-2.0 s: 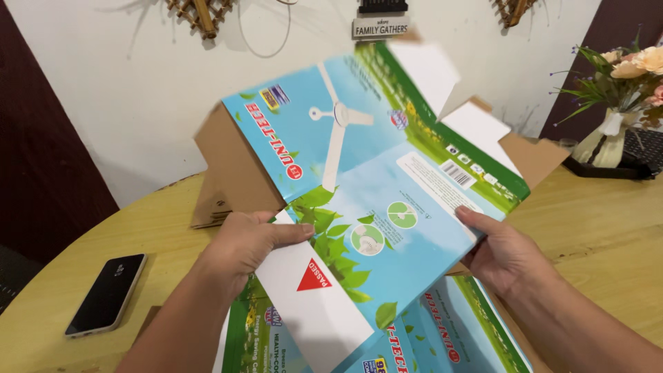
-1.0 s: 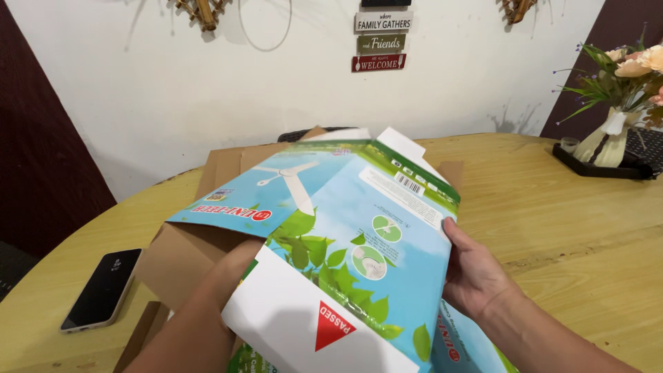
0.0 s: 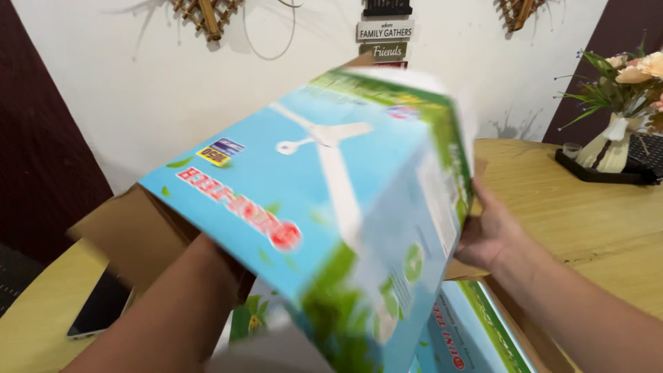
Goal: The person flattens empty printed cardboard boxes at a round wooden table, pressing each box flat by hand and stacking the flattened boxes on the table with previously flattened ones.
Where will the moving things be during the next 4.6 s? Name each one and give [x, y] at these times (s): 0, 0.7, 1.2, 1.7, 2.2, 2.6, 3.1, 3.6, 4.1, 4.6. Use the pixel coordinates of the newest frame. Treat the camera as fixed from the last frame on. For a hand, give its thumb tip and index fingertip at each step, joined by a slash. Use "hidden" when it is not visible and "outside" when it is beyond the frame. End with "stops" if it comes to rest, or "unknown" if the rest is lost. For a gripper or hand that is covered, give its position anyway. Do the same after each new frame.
blue and green Uni-Tech box with white ceiling fan picture: [326, 207] [412, 162] [374, 221] [379, 241] [376, 231] [359, 200] [347, 190] [324, 282] [322, 265] [333, 279]
left hand: [323, 186]/[340, 163] [217, 183]/[227, 169] [178, 202]/[170, 187] [303, 279]/[269, 267] [264, 246]/[273, 248] [271, 178]/[266, 185] [295, 202]/[301, 189] [253, 303]/[240, 317] [235, 268]/[241, 283] [253, 269]/[243, 284]
right hand: [468, 186]/[437, 202] [541, 240]/[520, 228] [536, 252]/[514, 242] [491, 282]/[476, 274] [495, 277]/[481, 277] [465, 269]/[451, 266] [456, 254]/[431, 261] [439, 305]/[450, 337] [429, 233]/[426, 244] [419, 242]/[417, 257]

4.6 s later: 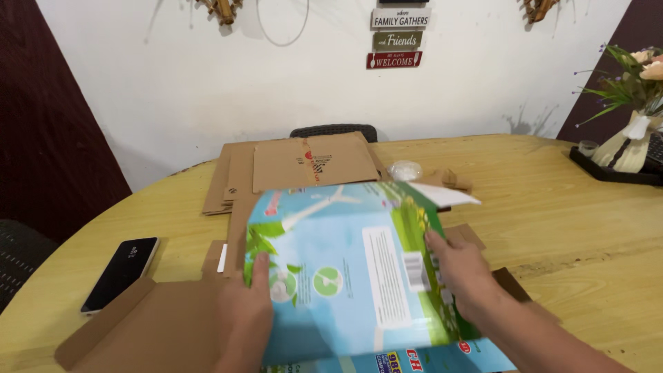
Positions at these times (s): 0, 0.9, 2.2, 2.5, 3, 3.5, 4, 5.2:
blue and green Uni-Tech box with white ceiling fan picture: [342, 269] [343, 270] [369, 255] [361, 275] [358, 277] [366, 278] [342, 246] [359, 187]
left hand: [263, 256]/[252, 270] [273, 238]/[257, 248] [298, 286]/[305, 277] [290, 303]/[283, 312] [276, 265]/[217, 249] [293, 208]/[289, 232] [269, 179]/[264, 205] [275, 155]/[277, 161]
right hand: [430, 235]/[427, 250] [437, 272]/[427, 273] [472, 214]/[452, 232] [450, 271]/[453, 294] [453, 283]/[447, 296] [458, 255]/[458, 255] [464, 222]/[458, 229] [465, 169]/[448, 167]

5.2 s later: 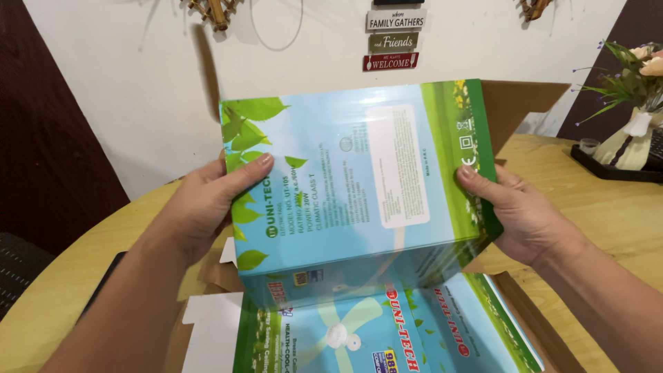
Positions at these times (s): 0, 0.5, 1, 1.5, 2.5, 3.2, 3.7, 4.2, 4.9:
blue and green Uni-Tech box with white ceiling fan picture: [354, 192] [368, 208] [362, 200] [359, 266] [358, 266] [348, 251] [348, 255] [343, 259] [347, 276]
left hand: [267, 160]/[271, 166] [224, 122]/[268, 138] [251, 126]/[275, 141] [286, 215]/[285, 224] [279, 227]/[287, 231] [217, 189]/[240, 200] [246, 211]/[262, 216] [257, 211]/[262, 213] [275, 202]/[277, 219]
right hand: [463, 171]/[446, 169] [481, 195]/[458, 170] [462, 195]/[448, 175] [449, 234]/[434, 239] [447, 184]/[462, 196] [440, 158]/[420, 186] [412, 173]/[404, 188] [424, 196]/[421, 219] [438, 187]/[418, 207]

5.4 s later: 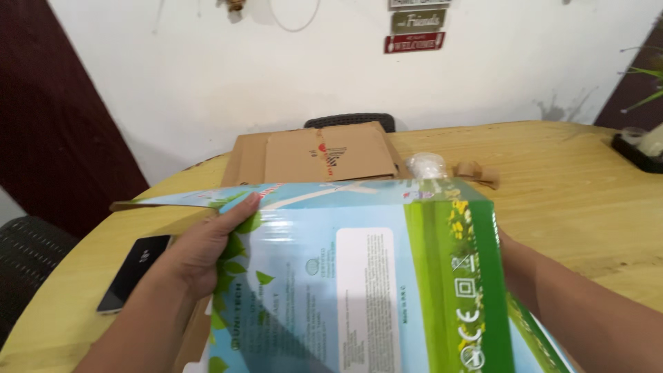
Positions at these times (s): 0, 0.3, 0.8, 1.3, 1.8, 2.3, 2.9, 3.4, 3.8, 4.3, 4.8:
blue and green Uni-Tech box with white ceiling fan picture: [357, 280] [339, 255] [340, 250] [377, 252] [373, 253] [392, 261] [421, 279] [420, 284] [409, 289] [405, 287] [369, 222]
left hand: [255, 197]/[272, 213] [223, 193]/[243, 214] [216, 190]/[239, 201] [271, 230]/[270, 235] [257, 233]/[265, 235] [297, 252]/[295, 254] [352, 274]/[348, 262] [358, 284]/[357, 284] [350, 283]/[336, 291] [345, 275]/[319, 271] [314, 172]/[292, 165]
right hand: [422, 216]/[412, 214] [427, 196]/[415, 191] [423, 209]/[411, 215] [451, 216]/[440, 221] [483, 199]/[451, 218] [472, 211]/[456, 230] [501, 206]/[472, 222] [493, 220]/[479, 243] [468, 245]/[463, 270] [464, 245]/[465, 276] [469, 178]/[468, 190]

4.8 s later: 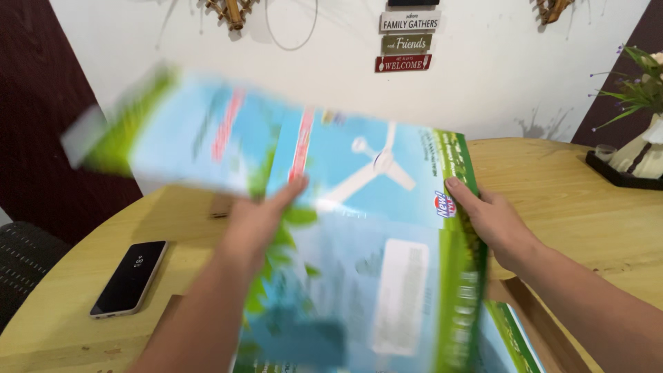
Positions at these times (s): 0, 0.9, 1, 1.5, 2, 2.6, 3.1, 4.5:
blue and green Uni-Tech box with white ceiling fan picture: [357, 228] [334, 219] [328, 223] [332, 233] [326, 240] [324, 235] [352, 225] [336, 220]
left hand: [306, 181]/[286, 175] [323, 212]/[328, 193] [308, 196]/[326, 185] [324, 205]/[349, 202] [343, 237]/[367, 228] [345, 248]/[367, 217] [334, 175]/[320, 174] [288, 159]/[283, 161]
right hand: [449, 187]/[449, 199] [478, 146]/[436, 162] [461, 151]/[427, 172] [439, 235]/[416, 202] [417, 237]/[426, 235] [413, 247]/[406, 225] [541, 136]/[481, 158] [359, 225]/[369, 165]

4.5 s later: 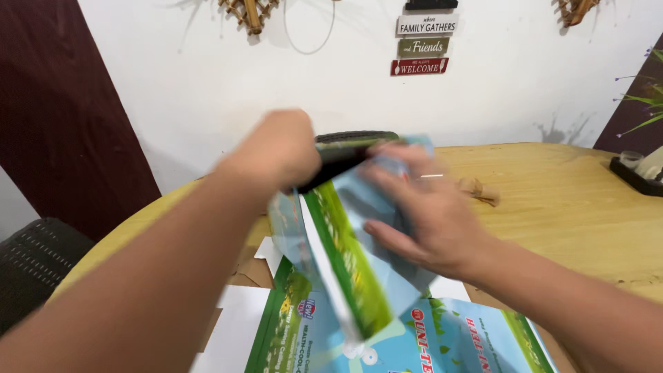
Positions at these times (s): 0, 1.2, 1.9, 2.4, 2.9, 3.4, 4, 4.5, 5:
blue and green Uni-Tech box with white ceiling fan picture: [352, 223] [387, 212] [420, 191] [365, 242] [375, 267] [383, 279] [379, 283] [365, 289] [354, 293]
left hand: [306, 161]/[300, 163] [360, 222]/[369, 164] [442, 220]/[396, 232] [374, 332]/[374, 304] [354, 353]/[356, 335] [282, 269]/[286, 258] [281, 272]/[284, 278] [281, 273]/[280, 280] [290, 289]/[260, 283]
right hand: [375, 229]/[387, 168] [439, 192]/[439, 189] [457, 253]/[459, 246] [510, 281]/[496, 267] [468, 229]/[461, 246] [457, 225]/[444, 255] [464, 252]/[442, 266] [439, 311]/[423, 313] [402, 267]/[412, 290]

